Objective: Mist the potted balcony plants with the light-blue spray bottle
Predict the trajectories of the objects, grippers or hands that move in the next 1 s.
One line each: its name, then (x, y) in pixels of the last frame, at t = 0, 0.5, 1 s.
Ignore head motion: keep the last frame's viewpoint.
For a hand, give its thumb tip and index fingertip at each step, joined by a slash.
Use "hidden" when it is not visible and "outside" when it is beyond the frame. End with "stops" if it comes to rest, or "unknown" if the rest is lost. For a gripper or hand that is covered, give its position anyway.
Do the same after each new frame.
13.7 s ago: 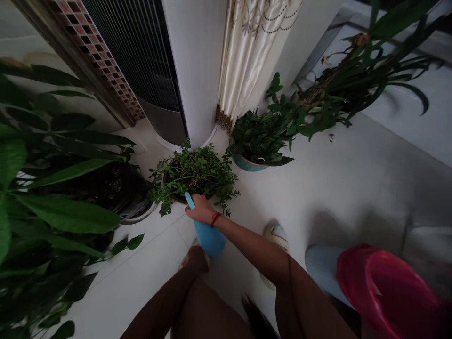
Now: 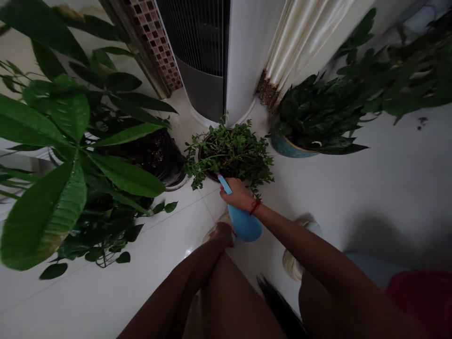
light-blue spray bottle: (242, 218) (249, 222) (256, 226)
right hand: (223, 192)/(223, 192) (232, 196)/(232, 196) (239, 197)/(237, 198)

